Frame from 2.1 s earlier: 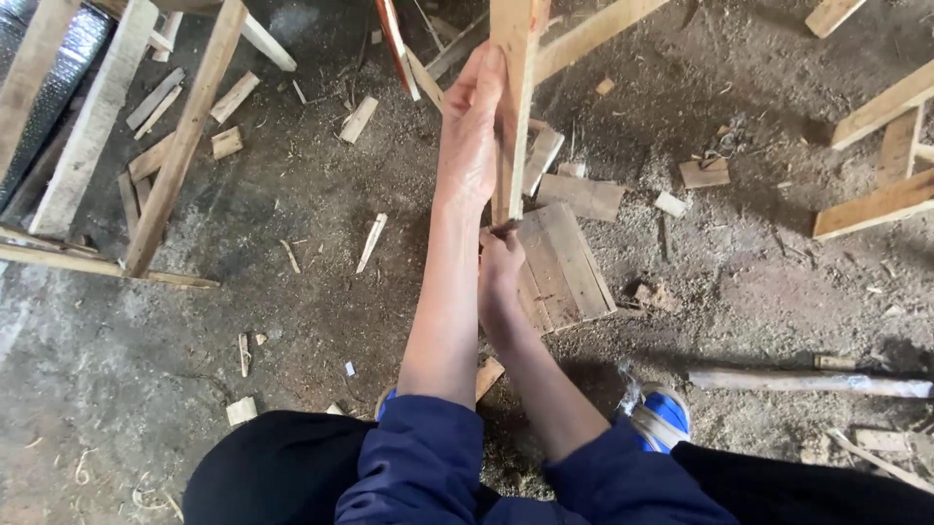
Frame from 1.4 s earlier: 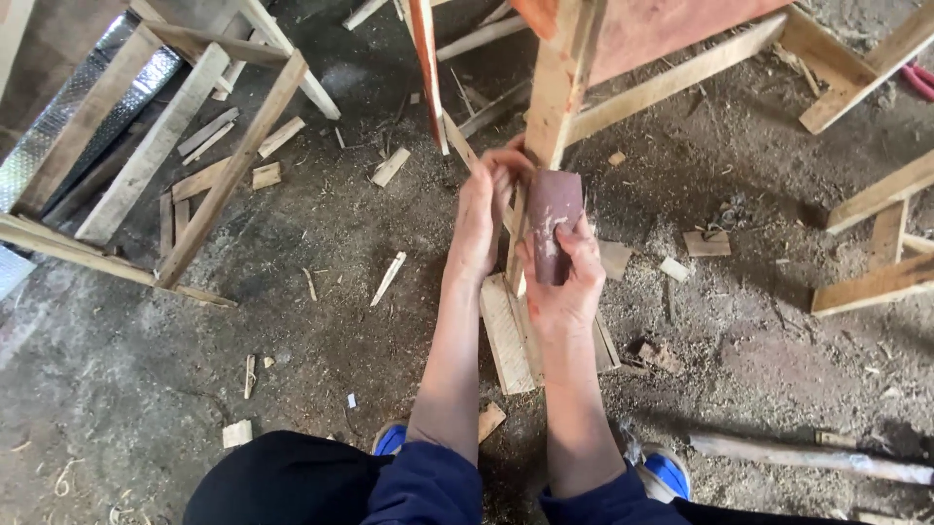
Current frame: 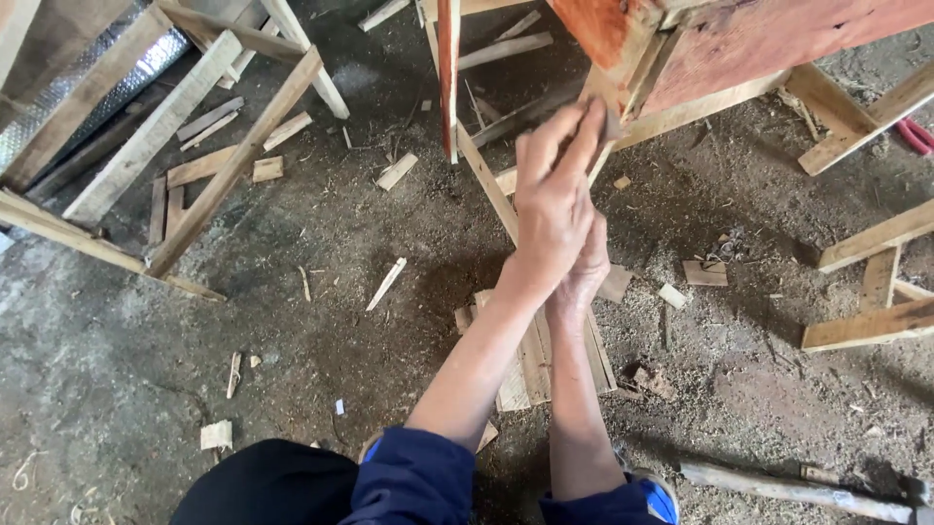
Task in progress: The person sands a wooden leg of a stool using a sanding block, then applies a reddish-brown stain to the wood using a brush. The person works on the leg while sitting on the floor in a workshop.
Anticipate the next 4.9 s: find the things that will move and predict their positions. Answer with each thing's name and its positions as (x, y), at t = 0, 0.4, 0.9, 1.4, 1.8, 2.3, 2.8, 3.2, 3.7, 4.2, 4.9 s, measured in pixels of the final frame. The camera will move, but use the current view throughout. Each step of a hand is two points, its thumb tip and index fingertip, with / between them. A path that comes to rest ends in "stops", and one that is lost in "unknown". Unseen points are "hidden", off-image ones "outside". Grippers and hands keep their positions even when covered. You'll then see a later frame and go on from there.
reddish-brown sandpaper block: (598, 120) (599, 101) (595, 89) (565, 159) (551, 193) (535, 233) (525, 265) (517, 270) (519, 282) (515, 296) (521, 303)
left hand: (596, 140)/(599, 98) (587, 123)/(592, 87) (586, 117)/(591, 80) (574, 165)/(570, 138) (557, 203)/(556, 178) (547, 246)/(545, 222) (524, 274)/(527, 252) (516, 287)/(521, 265) (521, 295)/(521, 272) (527, 306)/(531, 301) (530, 303)/(527, 299)
right hand: (538, 232)/(567, 206) (563, 226)/(577, 207) (540, 227)/(566, 207) (551, 227)/(567, 208) (565, 244)/(564, 210) (571, 254)/(565, 214) (568, 257)/(563, 214) (567, 254)/(563, 212) (563, 253)/(563, 213) (564, 253)/(563, 213) (572, 261)/(567, 210)

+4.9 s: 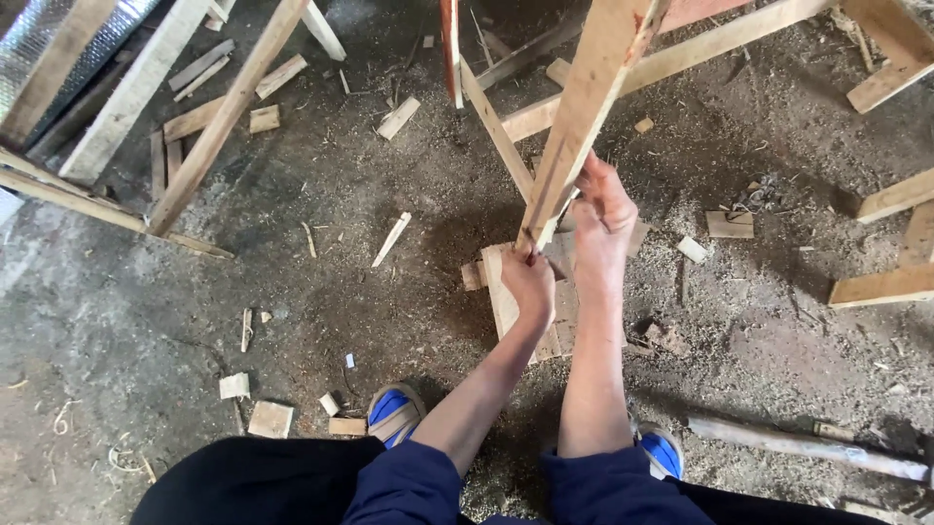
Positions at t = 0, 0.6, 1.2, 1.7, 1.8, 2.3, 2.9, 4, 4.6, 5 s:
reddish-brown sandpaper block: (528, 257) (514, 275) (524, 217) (546, 177) (556, 156) (578, 36) (566, 182) (573, 159) (597, 91) (607, 76)
left hand: (538, 257)/(535, 252) (525, 278)/(529, 255) (523, 220)/(529, 219) (543, 198)/(551, 182) (552, 185)/(563, 160) (572, 76)/(585, 23) (556, 186)/(568, 168) (560, 108)/(539, 48) (582, 115)/(556, 53) (581, 114)/(550, 54)
right hand: (579, 212)/(572, 155) (587, 211)/(578, 156) (586, 212)/(574, 152) (586, 211)/(576, 158) (587, 211)/(578, 160) (580, 210)/(590, 149) (627, 173)/(614, 138) (568, 180)/(574, 147) (614, 121)/(585, 76) (647, 98)/(581, 66)

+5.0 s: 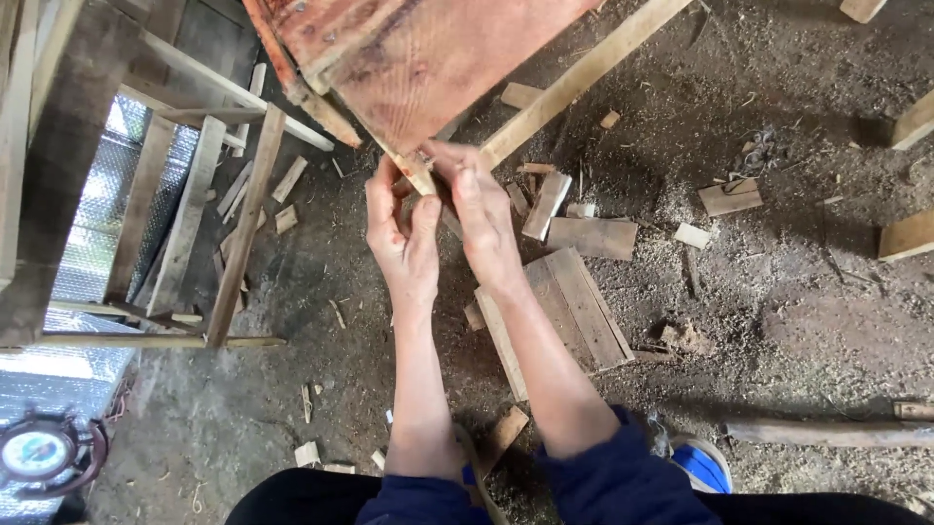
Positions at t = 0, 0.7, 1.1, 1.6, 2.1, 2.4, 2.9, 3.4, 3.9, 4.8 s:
reddish-brown sandpaper block: (435, 163) (482, 238) (476, 234) (485, 226) (495, 255) (494, 246) (500, 248) (524, 240) (521, 247) (550, 277)
left hand: (431, 198)/(395, 153) (435, 200)/(392, 154) (442, 202)/(396, 156) (460, 199)/(404, 152) (462, 192)/(402, 146) (465, 186)/(403, 145) (463, 202)/(410, 162) (463, 201)/(409, 162) (478, 208)/(414, 158) (479, 201)/(413, 158)
right hand: (463, 178)/(423, 155) (492, 230)/(466, 222) (480, 239)/(470, 224) (508, 233)/(484, 230) (498, 253)/(485, 256) (495, 251)/(484, 253) (508, 244)/(498, 247) (536, 231)/(523, 233) (539, 240)/(527, 240) (558, 264)/(549, 261)

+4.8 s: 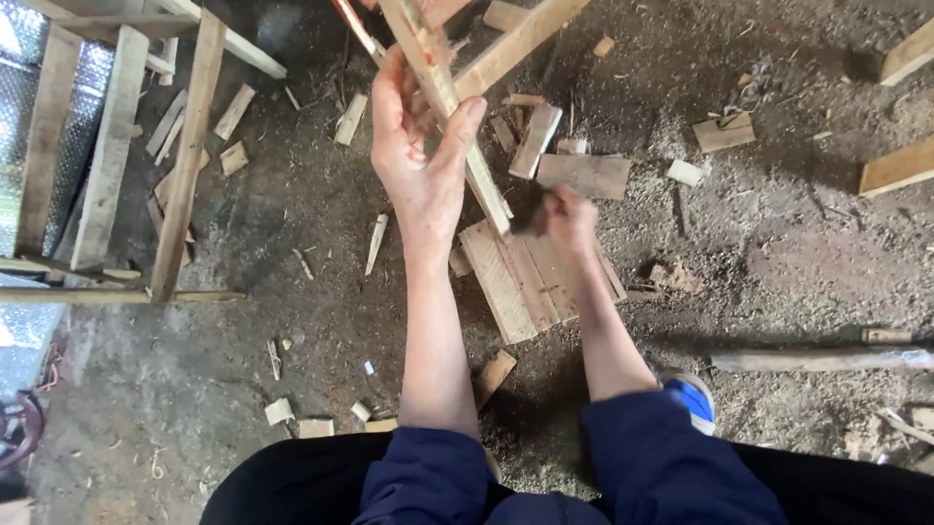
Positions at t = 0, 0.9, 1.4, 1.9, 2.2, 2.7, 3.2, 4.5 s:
reddish-brown sandpaper block: (537, 213) (515, 239) (541, 225) (526, 240) stops
left hand: (487, 108)/(410, 46) (493, 105)/(417, 33) (483, 93)/(404, 24) (480, 102)/(412, 40) (392, 97)/(399, 41) (385, 78)/(422, 45) (390, 55)/(394, 15) (304, 104)/(309, 91)
right hand: (544, 199)/(536, 196) (520, 244)/(519, 249) (544, 226)/(541, 221) (561, 192)/(551, 203) (542, 90)/(512, 74) (526, 30)/(501, 60) outside (723, 202)/(716, 182)

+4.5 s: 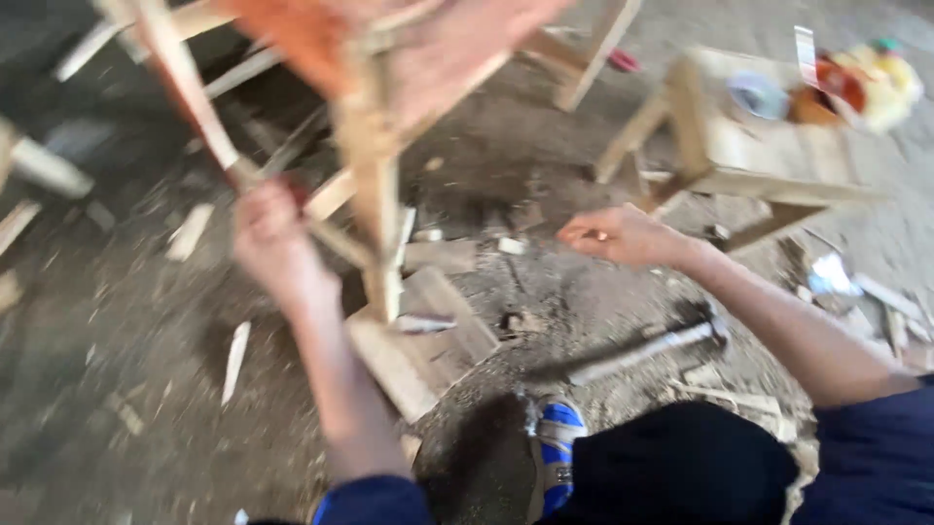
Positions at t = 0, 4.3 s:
left hand: (272, 199)/(283, 189) (647, 209)/(638, 180)
right hand: (576, 245)/(564, 238) (829, 174)/(801, 170)

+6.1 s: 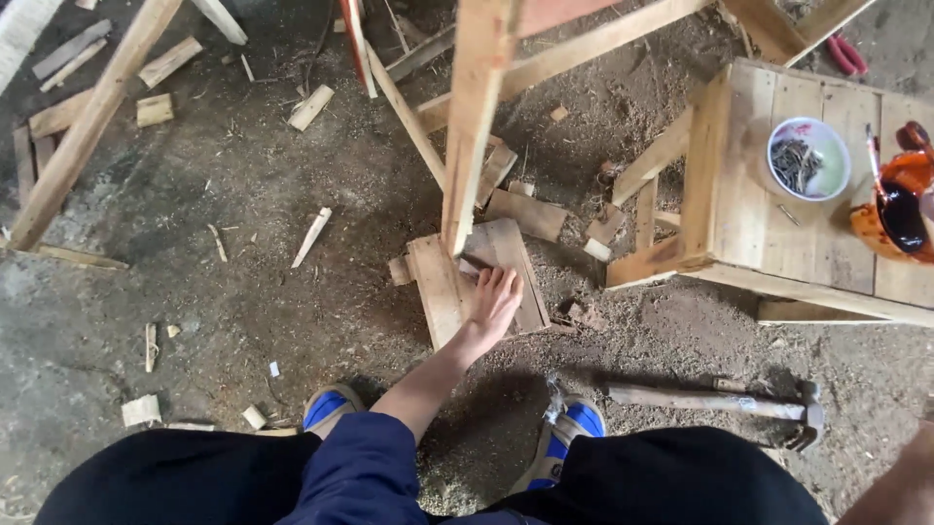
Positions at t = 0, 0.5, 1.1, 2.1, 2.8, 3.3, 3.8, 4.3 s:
reddish-brown sandpaper block: (476, 267) (418, 222) (406, 170) (405, 60) (438, 38) outside (487, 10) (498, 35)
left hand: (515, 280)/(517, 276) (478, 182)/(473, 161) (430, 154)/(371, 109) (507, 77)/(507, 35) (544, 60)/(505, 29) (580, 32)/outside (590, 25)/outside (599, 54)/(560, 16)
right hand: (892, 298)/(892, 285) (555, 231)/(555, 187) (514, 158)/(515, 144) (567, 68)/(552, 40) (533, 78)/(556, 18) (566, 56)/(560, 20) (587, 61)/(565, 22) (564, 60)/(599, 5)

